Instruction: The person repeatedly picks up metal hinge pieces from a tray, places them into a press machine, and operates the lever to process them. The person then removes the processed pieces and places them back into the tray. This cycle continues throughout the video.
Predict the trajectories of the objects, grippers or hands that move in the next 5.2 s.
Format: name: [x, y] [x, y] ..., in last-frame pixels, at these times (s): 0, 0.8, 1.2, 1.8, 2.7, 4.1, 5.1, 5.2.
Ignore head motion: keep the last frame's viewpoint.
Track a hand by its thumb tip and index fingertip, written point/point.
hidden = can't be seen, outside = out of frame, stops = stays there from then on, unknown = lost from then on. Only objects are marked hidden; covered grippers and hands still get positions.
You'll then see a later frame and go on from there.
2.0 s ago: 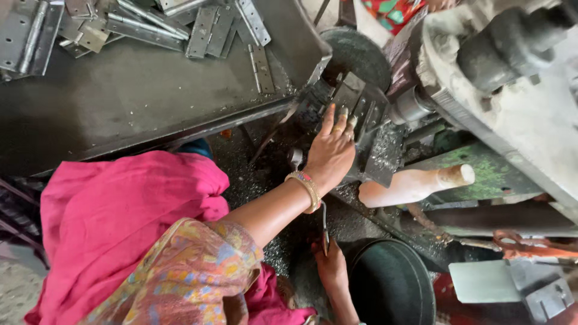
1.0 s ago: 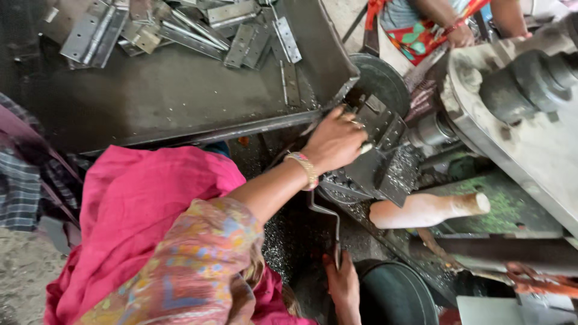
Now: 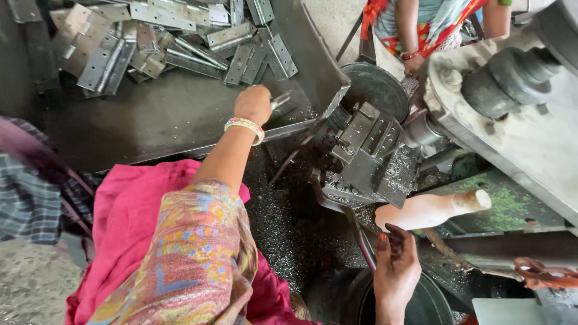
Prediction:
bent metal press lever: [359, 233] [354, 235] [337, 242] [342, 238] [339, 237] [343, 233] [361, 239] [363, 246]
steel hinge: [278, 103] [374, 151] [377, 148] [376, 147] [373, 153] [384, 135] [376, 173] [386, 162]
left hand: [266, 104]/[267, 103] [348, 198]/[346, 188] [361, 178]/[361, 162] [356, 167]/[367, 148] [354, 173]/[360, 156] [375, 157]/[370, 144] [368, 181]/[370, 179] [378, 172]/[379, 168]
right hand: [383, 237]/[391, 227] [345, 248]/[365, 230] [330, 261]/[340, 260] [330, 259]/[339, 260] [330, 260]/[336, 262] [343, 257]/[360, 253] [376, 236]/[379, 232] [377, 239]/[381, 232]

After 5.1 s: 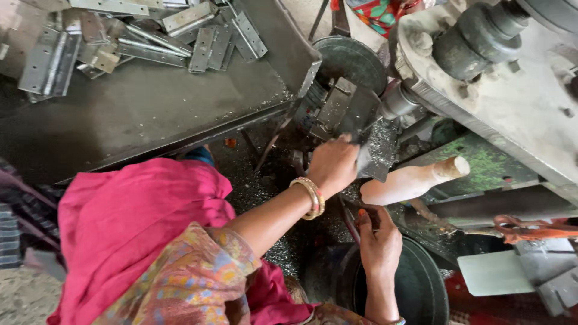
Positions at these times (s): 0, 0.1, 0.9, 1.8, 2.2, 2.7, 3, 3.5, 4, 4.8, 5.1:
bent metal press lever: [348, 217] [351, 222] [328, 220] [329, 219] [337, 210] [334, 213] [329, 215] [346, 206] stops
steel hinge: [359, 149] [367, 136] [353, 135] [362, 116] [363, 110] [363, 108] [361, 109] [362, 110] [362, 110] [362, 110] hidden
steel hinge: [204, 49] [204, 49] [204, 49] [204, 49] [204, 49] [204, 49] [204, 49] [201, 52] [229, 71] [319, 121] [351, 125]
steel hinge: [220, 48] [220, 48] [220, 48] [220, 48] [220, 48] [220, 48] [220, 48] [220, 48] [243, 68] [237, 62] [237, 62]
left hand: [351, 157]/[352, 155] [359, 148]/[360, 143] [338, 158]/[337, 152] [351, 142]/[354, 125] [353, 131]/[355, 110] [349, 132]/[344, 126] [344, 127]/[345, 123] [212, 61]/[198, 40] [240, 101]/[236, 94] [308, 107]/[313, 93] [341, 161]/[329, 159]
right hand: [363, 211]/[365, 207] [364, 214]/[367, 207] [320, 243]/[327, 243] [324, 241]/[332, 241] [338, 242]/[343, 239] [333, 239]/[336, 241] [328, 245]/[338, 243] [395, 223]/[400, 216] [385, 213]/[392, 206] [364, 200]/[369, 194] [360, 209]/[367, 203]

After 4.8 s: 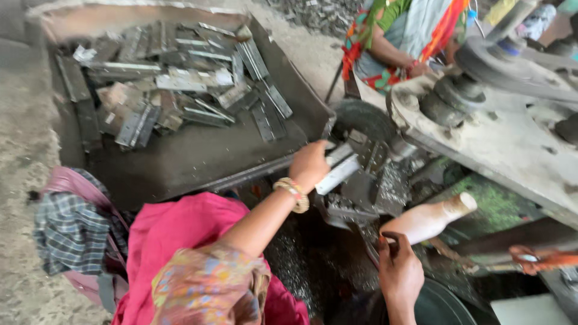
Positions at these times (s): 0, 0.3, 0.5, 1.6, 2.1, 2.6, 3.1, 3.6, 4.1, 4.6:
bent metal press lever: [366, 242] [367, 247] [362, 244] [354, 257] [350, 262] [370, 262] [370, 262] [350, 264] [352, 263] [348, 267]
steel hinge: [337, 168] [365, 171] [368, 180] [373, 166] [376, 160] [367, 190] [372, 185] [369, 181] [370, 172] [369, 173]
left hand: [327, 157]/[331, 146] [359, 204]/[348, 203] [358, 223]/[350, 209] [365, 187]/[363, 180] [368, 180]/[363, 178] [345, 204]/[354, 197] [382, 186]/[375, 186] [360, 195]/[358, 186] stops
right hand: [383, 240]/[387, 234] [380, 249]/[386, 244] [373, 262]/[384, 250] [356, 281]/[365, 279] [348, 285]/[367, 282] [388, 253]/[405, 239] [385, 253]/[396, 242] [347, 284]/[361, 285] [351, 281]/[366, 277] [343, 286]/[351, 285]

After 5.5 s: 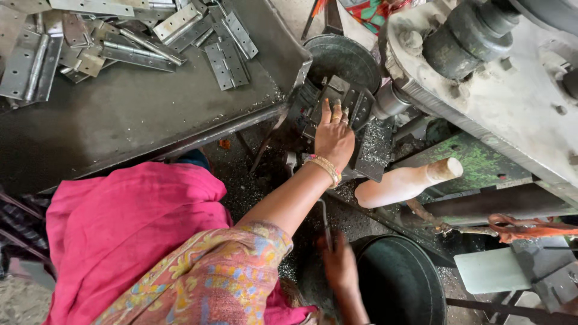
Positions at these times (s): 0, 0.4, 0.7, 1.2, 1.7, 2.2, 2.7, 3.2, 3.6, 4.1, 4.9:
bent metal press lever: [324, 217] [331, 211] [326, 213] [344, 209] [344, 209] [344, 209] [338, 209] [337, 214] [324, 218] stops
steel hinge: [227, 64] [227, 64] [227, 64] [224, 69] [225, 74] [216, 86] [316, 138] [344, 143] [345, 133] [348, 127] [357, 109]
dark steel hinge: hidden hidden hidden hidden hidden [234, 88] [225, 95] stops
left hand: [348, 131]/[347, 119] [349, 130]/[342, 121] [346, 131]/[346, 116] [249, 82]/[215, 62] [230, 91]/[224, 77] [215, 90]/[215, 89] [308, 130]/[313, 116] [336, 173]/[321, 169] [329, 162]/[324, 158] [334, 152]/[331, 144] [343, 135]/[338, 134]
right hand: [326, 236]/[338, 227] [332, 236]/[335, 231] [323, 240]/[332, 235] [394, 216]/[404, 205] [377, 206]/[385, 197] [360, 214]/[367, 209] [338, 225]/[352, 208] [334, 233]/[344, 219] [320, 243]/[323, 241] stops

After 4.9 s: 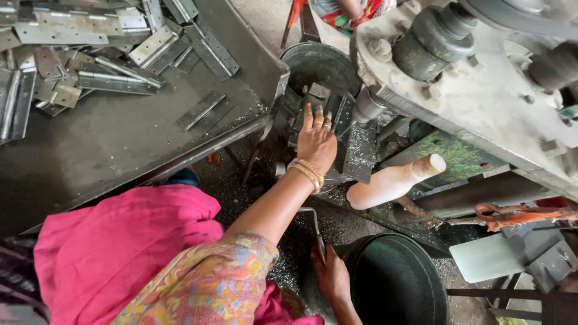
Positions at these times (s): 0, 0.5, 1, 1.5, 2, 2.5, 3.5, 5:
bent metal press lever: [317, 227] [339, 216] [343, 220] [327, 216] [323, 218] [326, 220] [327, 222] [317, 226]
steel hinge: [339, 113] [328, 154] [333, 139] [330, 137] [328, 136] [329, 133] [327, 134] [332, 127]
left hand: [328, 140]/[323, 139] [304, 175]/[313, 162] [340, 151]/[333, 147] [321, 158]/[322, 138] [313, 162]/[314, 150] [322, 156]/[318, 143] [315, 155]/[311, 143] [318, 151]/[319, 137]
right hand: [315, 252]/[321, 248] [341, 221]/[353, 209] [342, 223]/[348, 216] [331, 231]/[344, 222] [326, 243]/[337, 239] [315, 246]/[329, 244] [307, 247]/[324, 247] [310, 249]/[318, 248]

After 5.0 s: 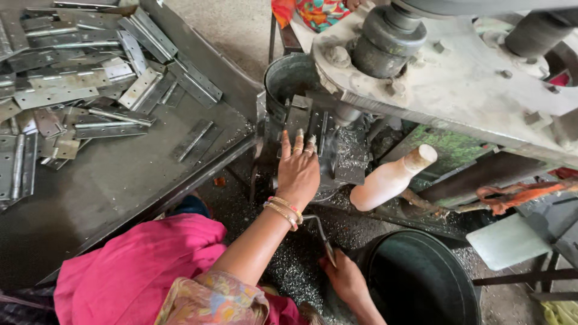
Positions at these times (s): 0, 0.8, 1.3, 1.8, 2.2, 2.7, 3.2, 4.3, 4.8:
bent metal press lever: [322, 235] [318, 221] [318, 221] [330, 215] [342, 215] stops
dark steel hinge: [197, 142] [198, 140] [202, 136] [193, 139] [171, 132] [168, 135] [165, 134] [158, 137] [156, 141]
left hand: [312, 159]/[312, 146] [204, 147]/[193, 140] [214, 146]/[194, 130] [202, 156]/[183, 125] [179, 143]/[167, 130] [179, 137]/[169, 126] [178, 133]/[163, 135] [170, 133]/[156, 135] [165, 139]/[151, 142]
right hand: [323, 258]/[332, 256] [364, 231]/[374, 212] [361, 222]/[370, 210] [348, 219]/[356, 222] [342, 221]/[350, 225] [338, 227]/[345, 230] stops

